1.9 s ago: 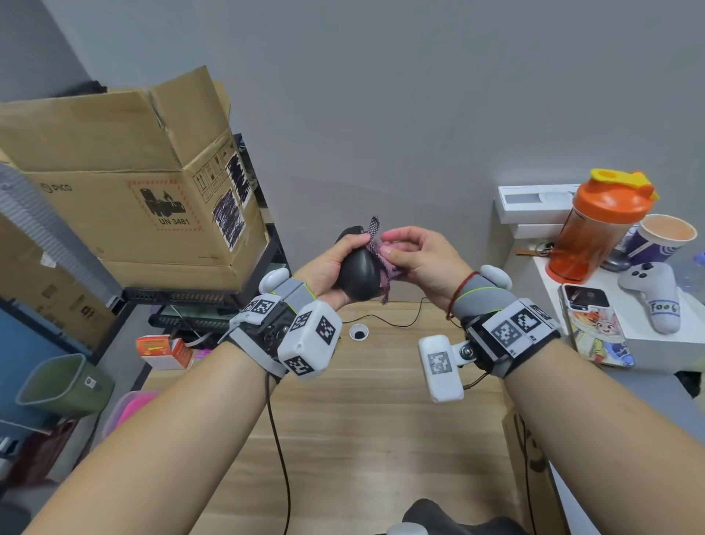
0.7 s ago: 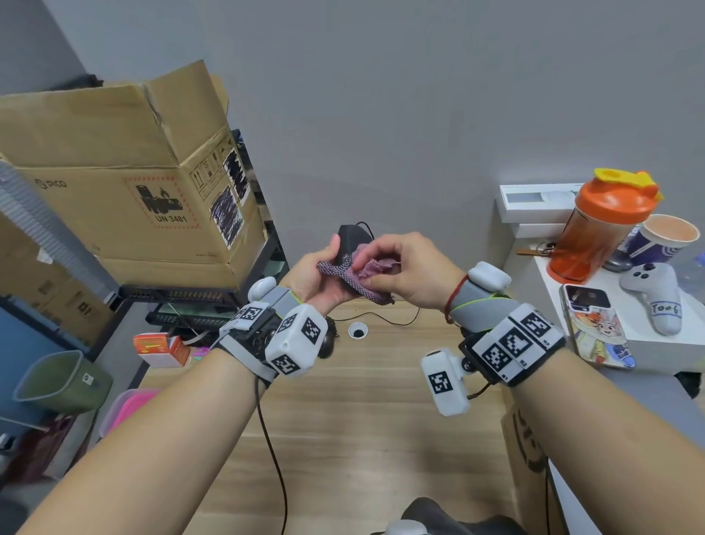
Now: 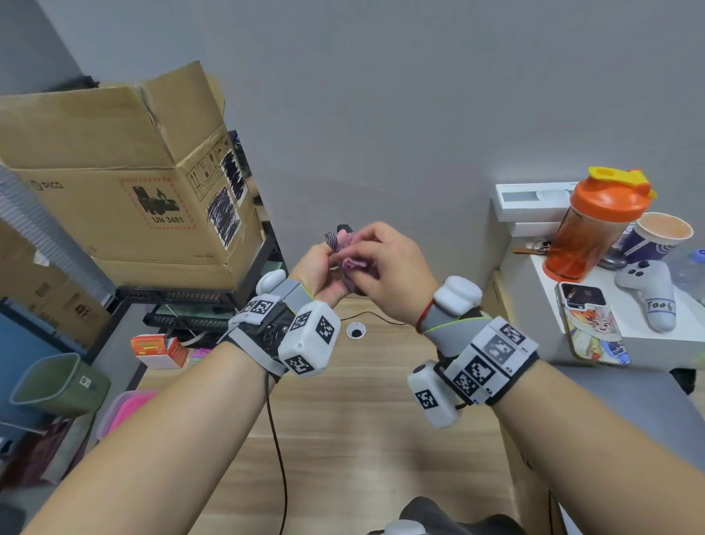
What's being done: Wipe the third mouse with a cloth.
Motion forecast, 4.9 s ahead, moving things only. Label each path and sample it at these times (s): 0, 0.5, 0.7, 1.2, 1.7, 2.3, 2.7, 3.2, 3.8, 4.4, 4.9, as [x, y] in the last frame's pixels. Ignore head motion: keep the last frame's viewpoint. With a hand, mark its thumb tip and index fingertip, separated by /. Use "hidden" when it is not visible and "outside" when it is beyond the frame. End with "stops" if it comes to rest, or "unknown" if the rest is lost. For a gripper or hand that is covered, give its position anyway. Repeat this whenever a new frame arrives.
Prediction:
black wired mouse: [345, 234] [339, 248] [343, 253] [348, 265] [345, 255] [352, 257] [348, 254] [342, 244] [337, 239] [348, 269] [352, 281]
purple cloth: [348, 264] [354, 302] [379, 252] [369, 261] [370, 266] [383, 251] [381, 243] [352, 284] [335, 273] [370, 246] [367, 248]
left hand: [344, 239]/[358, 247] [324, 232]/[342, 247] [331, 233]/[347, 251] [344, 237]/[371, 249] [330, 236]/[365, 246] [330, 236]/[362, 243] [330, 229]/[362, 236] [333, 230]/[352, 243] [335, 235]/[346, 254] [351, 236]/[374, 249] [357, 248]/[379, 253]
right hand: [350, 266]/[340, 257] [357, 293]/[338, 293] [388, 240]/[378, 228] [357, 273]/[355, 246] [361, 282]/[360, 268] [389, 268]/[369, 260] [382, 256]/[371, 249] [354, 299]/[342, 295] [344, 287]/[331, 284] [362, 256]/[367, 246] [362, 260]/[362, 256]

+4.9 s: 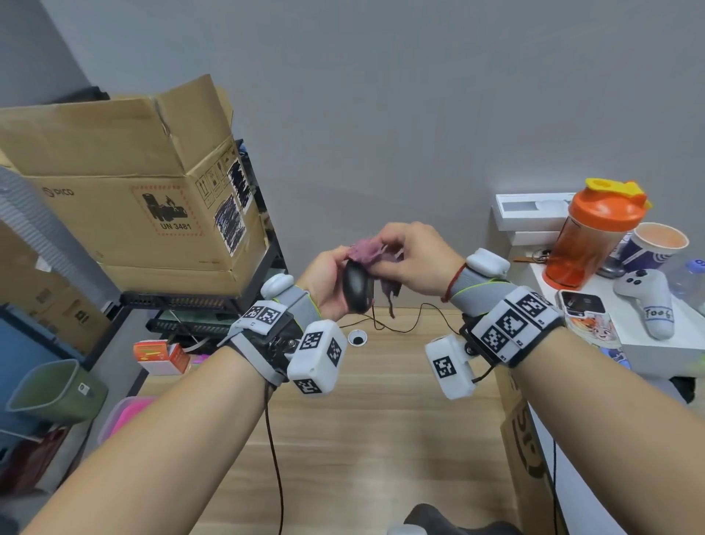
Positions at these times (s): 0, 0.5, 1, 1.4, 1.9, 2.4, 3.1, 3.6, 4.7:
black wired mouse: [357, 286] [368, 278] [359, 276] [358, 281] [354, 280] [361, 271] [366, 271] [364, 272] [350, 267]
purple cloth: [372, 254] [376, 245] [407, 248] [383, 265] [378, 261] [393, 239] [411, 242] [387, 253] [378, 270]
left hand: [362, 253]/[384, 259] [397, 275]/[392, 280] [366, 259]/[370, 269] [359, 256]/[367, 261] [357, 251]/[374, 259] [367, 256]/[375, 258] [366, 291]/[375, 257] [376, 287]/[387, 259] [351, 254]/[367, 254]
right hand: [367, 265]/[368, 261] [375, 258]/[372, 252] [402, 252]/[404, 237] [373, 271]/[378, 266] [368, 271]/[375, 261] [388, 256]/[385, 238] [406, 232]/[403, 229] [377, 248]/[375, 237] [371, 271]/[368, 263]

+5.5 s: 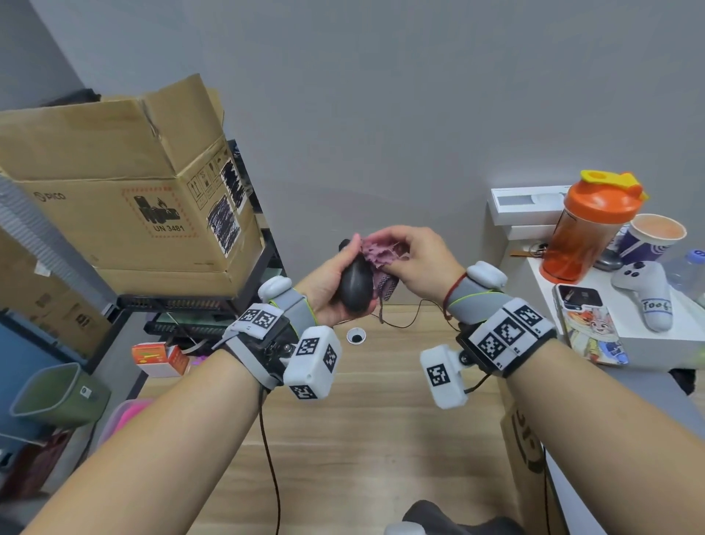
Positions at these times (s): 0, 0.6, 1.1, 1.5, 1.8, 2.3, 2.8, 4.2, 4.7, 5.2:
black wired mouse: [356, 280] [347, 281] [339, 256] [342, 293] [348, 326] [343, 373] [325, 349] [323, 323] [347, 341] [329, 320]
purple cloth: [382, 260] [359, 262] [341, 282] [362, 279] [376, 312] [372, 332] [380, 325] [384, 287] [365, 296] [368, 299]
left hand: [365, 237]/[381, 268] [336, 237]/[372, 258] [336, 248]/[374, 270] [333, 264]/[366, 277] [343, 294]/[370, 316] [363, 330]/[370, 351] [343, 317]/[349, 329] [317, 251]/[335, 261] [344, 291]/[365, 271] [319, 238]/[345, 261]
right hand: [377, 263]/[367, 242] [363, 266]/[350, 258] [350, 287]/[336, 281] [365, 287]/[359, 280] [370, 304]/[368, 290] [375, 344]/[360, 318] [386, 326]/[383, 325] [386, 283]/[383, 281] [363, 291]/[366, 296] [368, 291]/[372, 295]

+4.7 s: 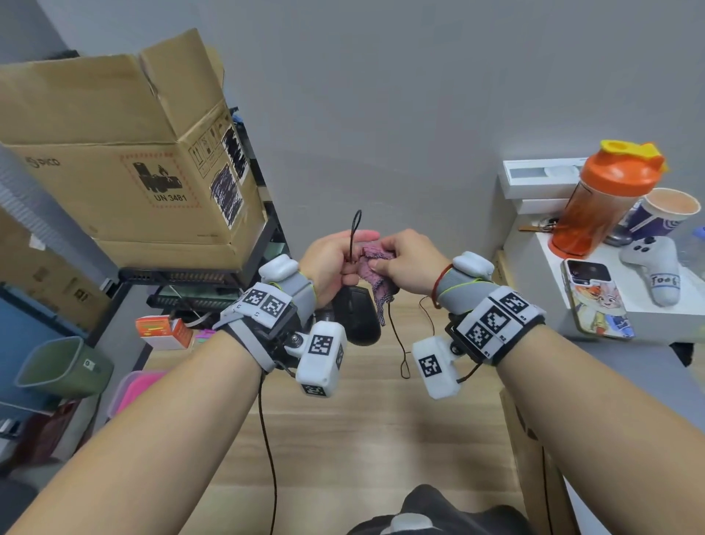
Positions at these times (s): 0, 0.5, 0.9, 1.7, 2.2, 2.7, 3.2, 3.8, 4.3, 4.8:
black wired mouse: [357, 313] [339, 292] [310, 295] [344, 307] [317, 290] [332, 304] [304, 292] [335, 307] [351, 303] [341, 308]
purple cloth: [376, 268] [378, 272] [416, 272] [377, 251] [413, 269] [366, 262] [438, 276] [370, 255] [369, 261] [406, 244]
left hand: [355, 262]/[376, 243] [329, 208]/[355, 232] [318, 217]/[324, 244] [360, 233]/[355, 252] [324, 205]/[325, 236] [347, 224]/[344, 254] [293, 219]/[301, 238] [350, 238]/[365, 247] [338, 227]/[347, 237] [339, 234]/[352, 245]
right hand: [374, 264]/[376, 268] [379, 263]/[382, 267] [418, 265]/[419, 271] [377, 248]/[379, 250] [416, 266]/[414, 273] [368, 261]/[375, 268] [442, 273]/[440, 275] [368, 252]/[364, 251] [373, 262]/[385, 269] [405, 246]/[409, 250]

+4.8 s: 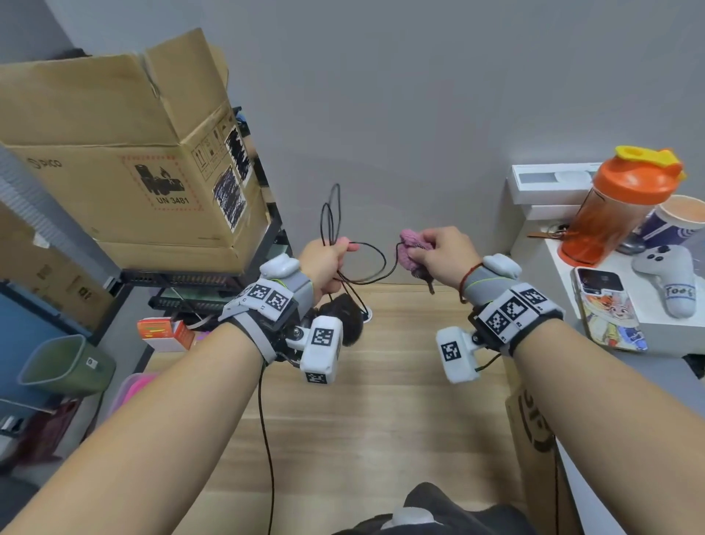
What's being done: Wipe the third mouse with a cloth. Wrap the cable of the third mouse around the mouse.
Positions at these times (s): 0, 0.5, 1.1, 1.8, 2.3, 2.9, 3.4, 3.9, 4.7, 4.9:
black wired mouse: [345, 315] [345, 318] [335, 327] [354, 361] [361, 375] [393, 301] [384, 274] [378, 248] [359, 243] [356, 254]
purple cloth: [412, 252] [383, 252] [433, 281] [395, 419] [386, 439] stops
left hand: [343, 239]/[357, 251] [380, 258]/[374, 270] [346, 250]/[343, 263] [365, 296]/[364, 308] [353, 272]/[359, 286] [381, 239]/[399, 289] [399, 258]/[399, 272] [380, 225]/[393, 245] [365, 236]/[365, 240] [365, 256]/[361, 240]
right hand: [411, 252]/[415, 256] [384, 259]/[387, 261] [431, 275]/[428, 285] [389, 412]/[393, 387] [345, 360]/[352, 354] [392, 267]/[404, 271] [413, 252]/[418, 244] [399, 236]/[393, 261] [373, 265]/[376, 286] [376, 258]/[385, 275]

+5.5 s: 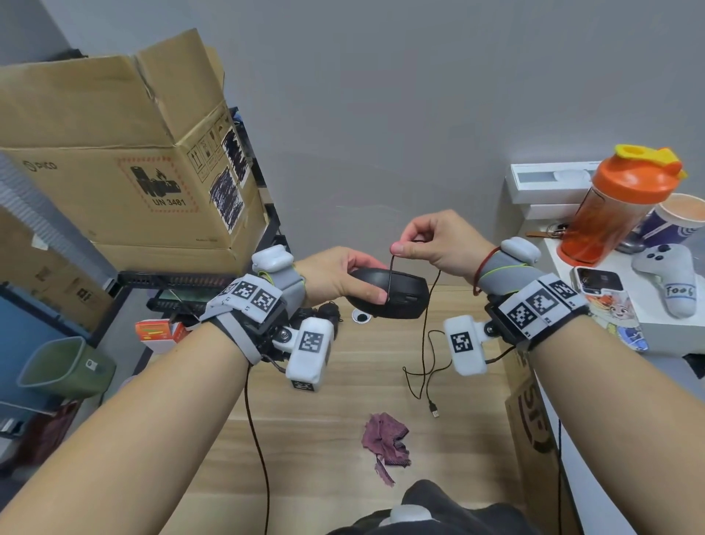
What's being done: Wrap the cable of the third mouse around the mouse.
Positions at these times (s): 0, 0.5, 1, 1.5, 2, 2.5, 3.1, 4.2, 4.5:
black wired mouse: [390, 293] [392, 288] [402, 251] [366, 248] [398, 273] [360, 240] [401, 244] [406, 249] [366, 228]
left hand: [387, 301]/[393, 281] [395, 288]/[396, 283] [391, 266]/[403, 245] [378, 261]/[361, 245] [388, 289]/[390, 259] [370, 255]/[350, 230] [388, 265]/[385, 232] [389, 261]/[394, 236] [371, 237]/[351, 221]
right hand: [386, 247]/[403, 252] [388, 217]/[406, 221] [413, 265]/[413, 276] [374, 278]/[378, 291] [401, 234]/[408, 247] [364, 269]/[368, 286] [405, 245]/[410, 251] [406, 249]/[409, 253] [371, 264]/[374, 283]

